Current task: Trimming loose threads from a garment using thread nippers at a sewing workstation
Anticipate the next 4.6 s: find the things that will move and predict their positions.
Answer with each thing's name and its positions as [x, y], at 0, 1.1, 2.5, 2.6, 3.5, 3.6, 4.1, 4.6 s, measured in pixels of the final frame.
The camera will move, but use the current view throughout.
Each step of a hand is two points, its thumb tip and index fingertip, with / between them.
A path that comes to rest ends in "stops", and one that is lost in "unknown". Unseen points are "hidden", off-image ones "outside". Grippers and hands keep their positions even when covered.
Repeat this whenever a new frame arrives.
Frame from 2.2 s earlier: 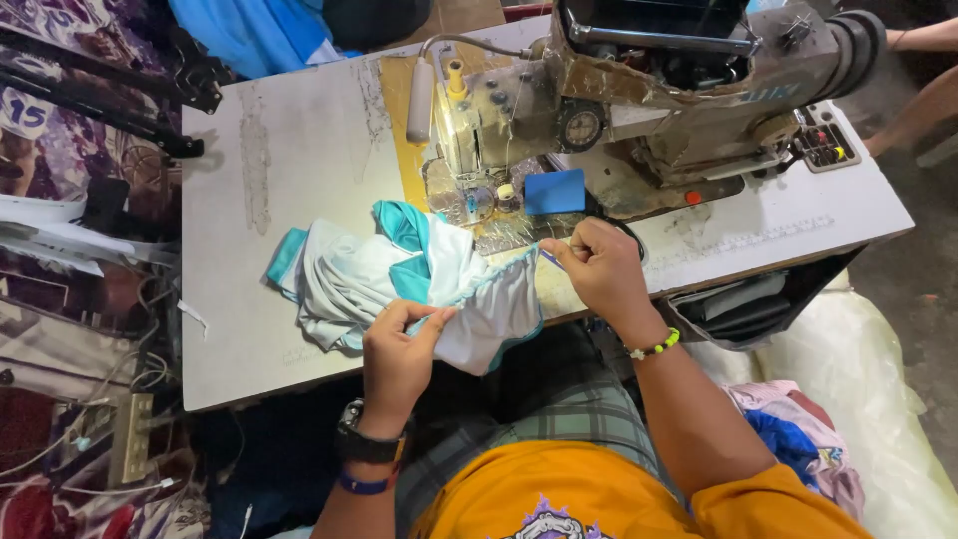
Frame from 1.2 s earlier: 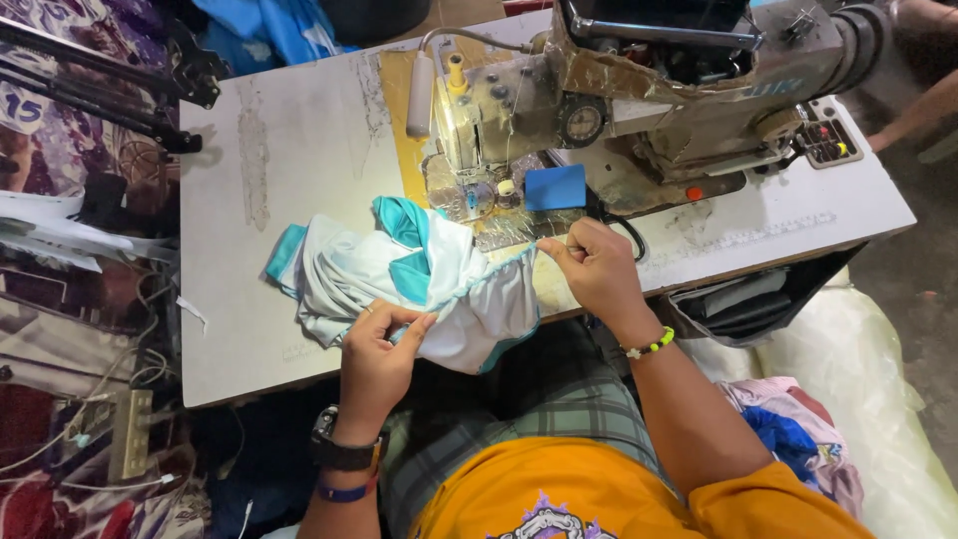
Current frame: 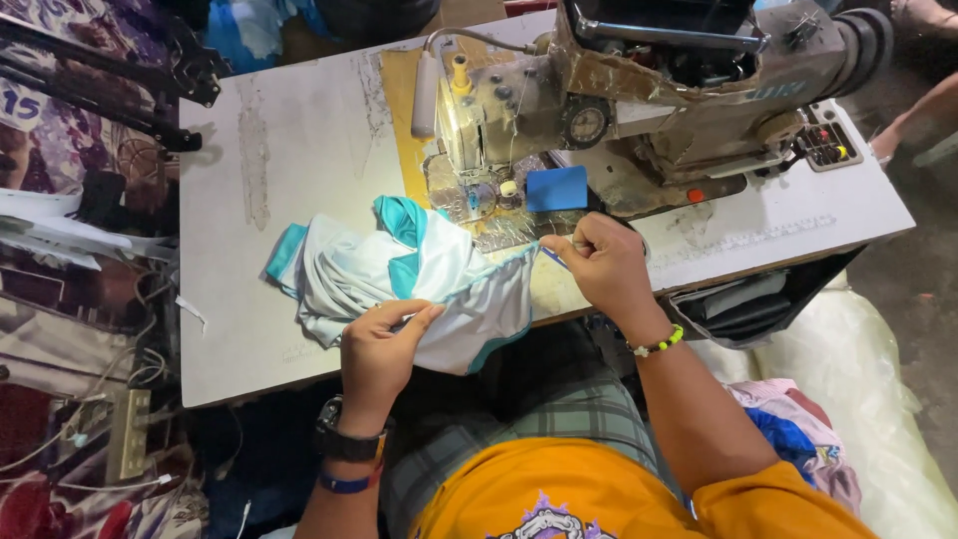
left hand: [439, 306]/[435, 304] [455, 318]/[442, 317] [463, 299]/[451, 305] [462, 309]/[453, 312] [489, 291]/[487, 292] [484, 295]/[479, 300] [480, 283]/[474, 291] [474, 292]/[475, 278]
right hand: [547, 238]/[591, 262] [542, 241]/[585, 261] [538, 249]/[580, 268] [531, 256]/[574, 269] [524, 259]/[567, 276] [532, 254]/[576, 274] [528, 264]/[570, 284] [518, 275]/[548, 275]

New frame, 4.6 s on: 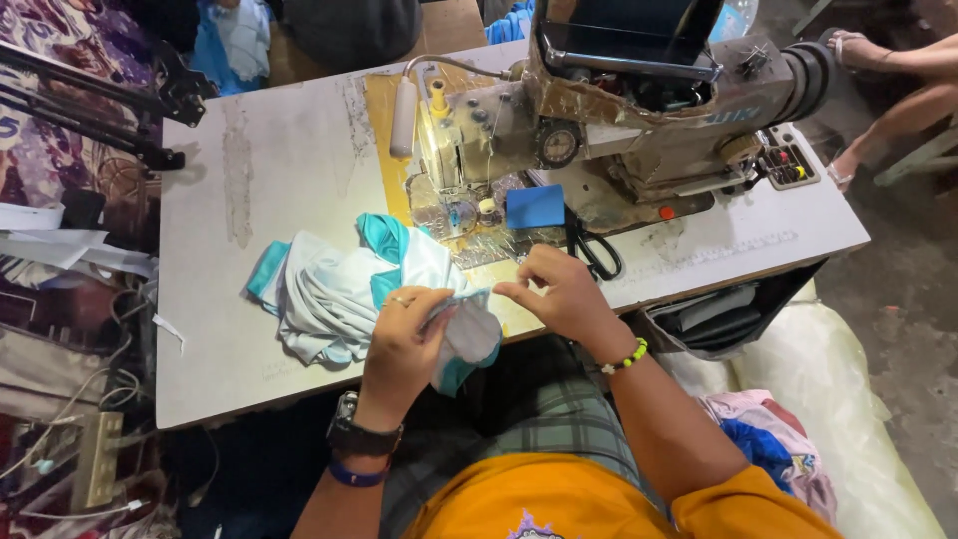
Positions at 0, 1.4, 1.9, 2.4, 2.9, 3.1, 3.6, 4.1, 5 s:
left hand: [452, 307]/[453, 294] [427, 306]/[417, 306] [453, 315]/[438, 318] [451, 320]/[444, 322] [431, 323]/[429, 319] [430, 318]/[432, 314] [439, 320]/[437, 320] [435, 308]/[429, 307] [435, 313]/[420, 321]
right hand: [495, 290]/[524, 290] [525, 269]/[562, 275] [528, 265]/[565, 279] [526, 257]/[561, 276] stops

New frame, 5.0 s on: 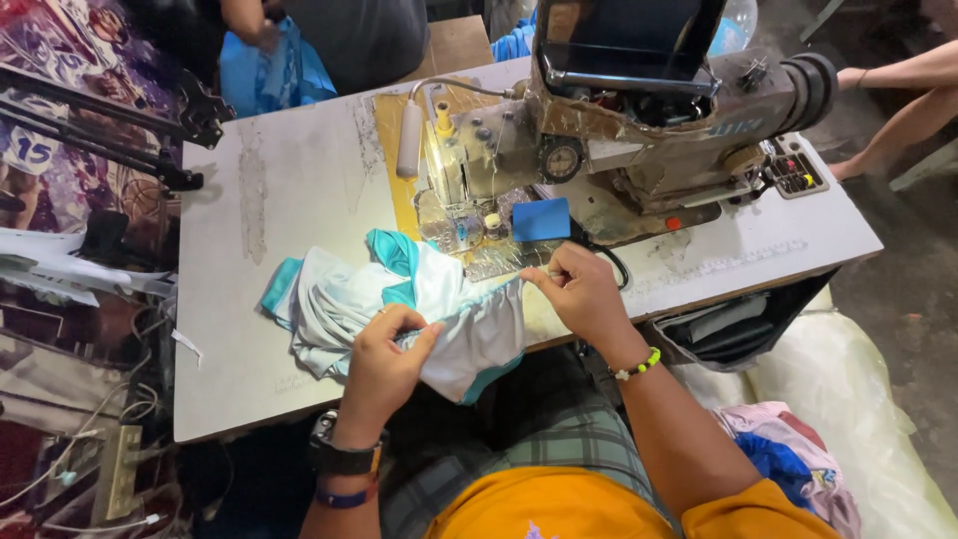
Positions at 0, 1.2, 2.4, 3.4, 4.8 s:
left hand: [443, 327]/[428, 334] [456, 339]/[464, 314] [418, 328]/[404, 314] [428, 329]/[403, 307] [417, 318]/[414, 313]
right hand: [524, 272]/[562, 288] [506, 302]/[549, 310] [513, 289]/[519, 287] [540, 258]/[553, 260] [536, 271]/[553, 273]

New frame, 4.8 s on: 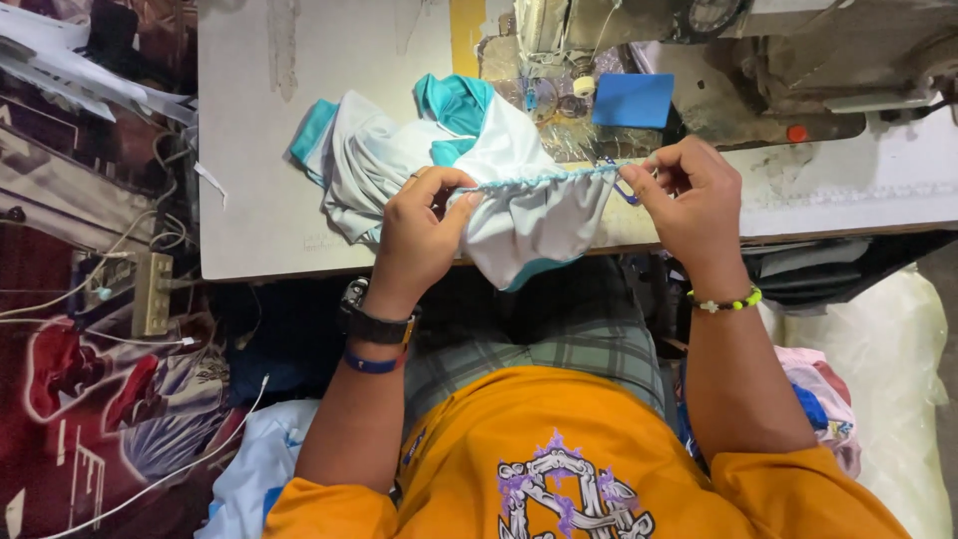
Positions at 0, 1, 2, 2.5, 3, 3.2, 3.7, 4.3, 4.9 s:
small blue thread nippers: [621, 183] [619, 181] [612, 170] [611, 167] [610, 167] [608, 167] [620, 165] [622, 185] [625, 186]
left hand: [473, 196]/[472, 189] [473, 202]/[462, 196] [477, 194]/[503, 160] [495, 197]/[482, 200] [505, 206]/[492, 207] [560, 215]/[555, 206] [507, 194]/[509, 143] [513, 211]/[502, 191] [479, 202]/[475, 191]
right hand: [626, 163]/[647, 169] [641, 175]/[655, 183] [613, 175]/[632, 182] [606, 175]/[623, 181] [586, 194]/[596, 200] [589, 191]/[589, 203] [605, 166]/[641, 176] [625, 154]/[664, 180] [630, 157]/[676, 181]

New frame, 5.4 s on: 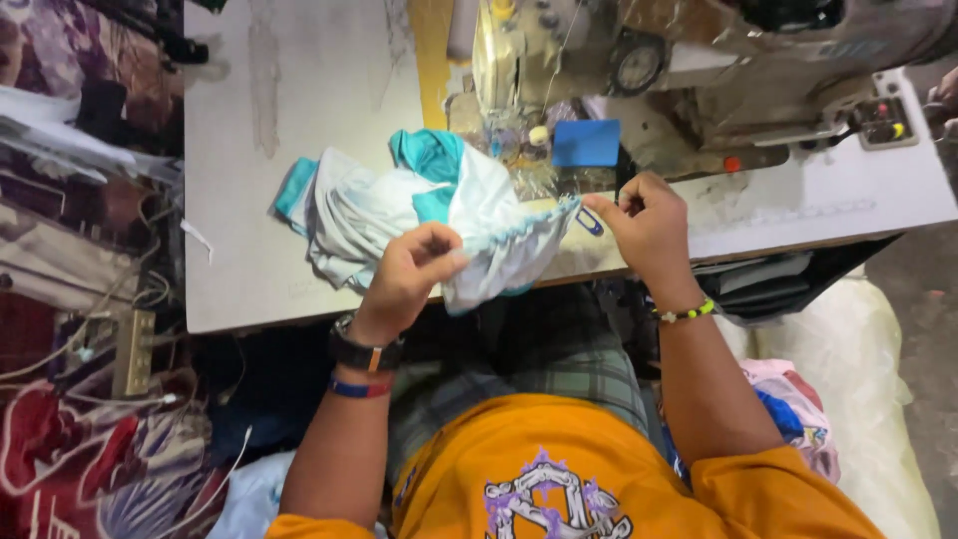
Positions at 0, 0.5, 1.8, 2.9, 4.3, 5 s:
white and teal garment: [419, 219] [422, 223] [430, 224] [428, 224] [424, 219] [450, 220]
small blue thread nippers: [587, 219] [585, 219] [577, 208] [585, 206] [603, 203] [592, 207]
left hand: [468, 256]/[461, 249] [465, 259]/[463, 249] [446, 249]/[438, 248] [454, 248]/[464, 238] [472, 272]/[478, 243] [425, 255]/[428, 253]
right hand: [587, 199]/[626, 212] [584, 200]/[619, 218] [588, 204]/[619, 229] [576, 216]/[624, 235] [586, 211]/[637, 230] [597, 217]/[587, 185]

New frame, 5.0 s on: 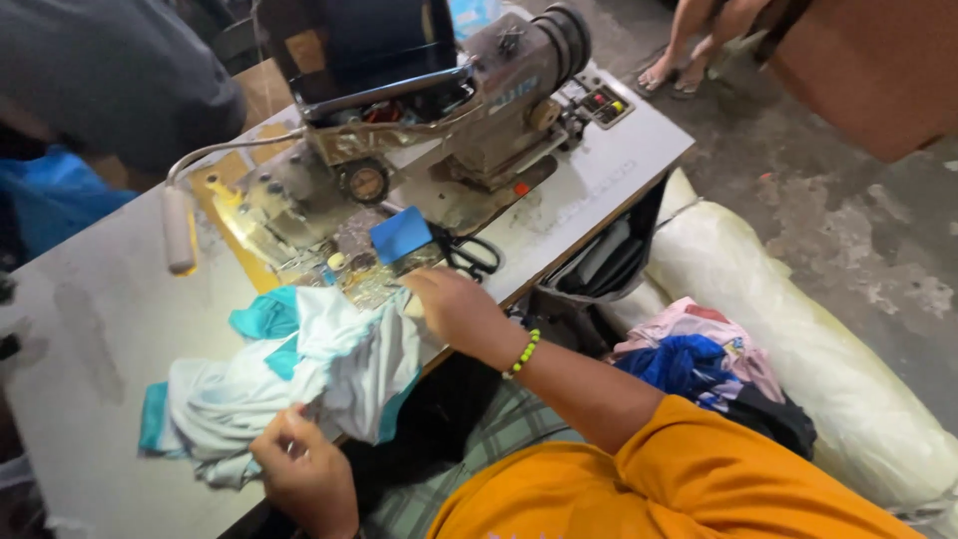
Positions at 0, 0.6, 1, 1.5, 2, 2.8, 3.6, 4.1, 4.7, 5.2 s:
white and teal garment: [292, 377] [264, 381] [280, 381] [290, 383] [291, 379] [294, 377] [290, 381] [288, 382] stops
left hand: [284, 420]/[286, 418] [287, 387]/[281, 367] [337, 406]/[340, 365] [378, 366]/[371, 377] [333, 392]/[327, 409] [308, 407]/[317, 382] [341, 392]/[339, 388] [347, 391]/[345, 386] [356, 397]/[349, 405] [354, 390]/[361, 403]
right hand: [426, 298]/[402, 278] [407, 320]/[410, 319] [397, 335]/[408, 336] [403, 343]/[403, 346] [401, 356]/[396, 340] [399, 325]/[431, 335] [406, 316]/[419, 324] [403, 315]/[415, 319] stops

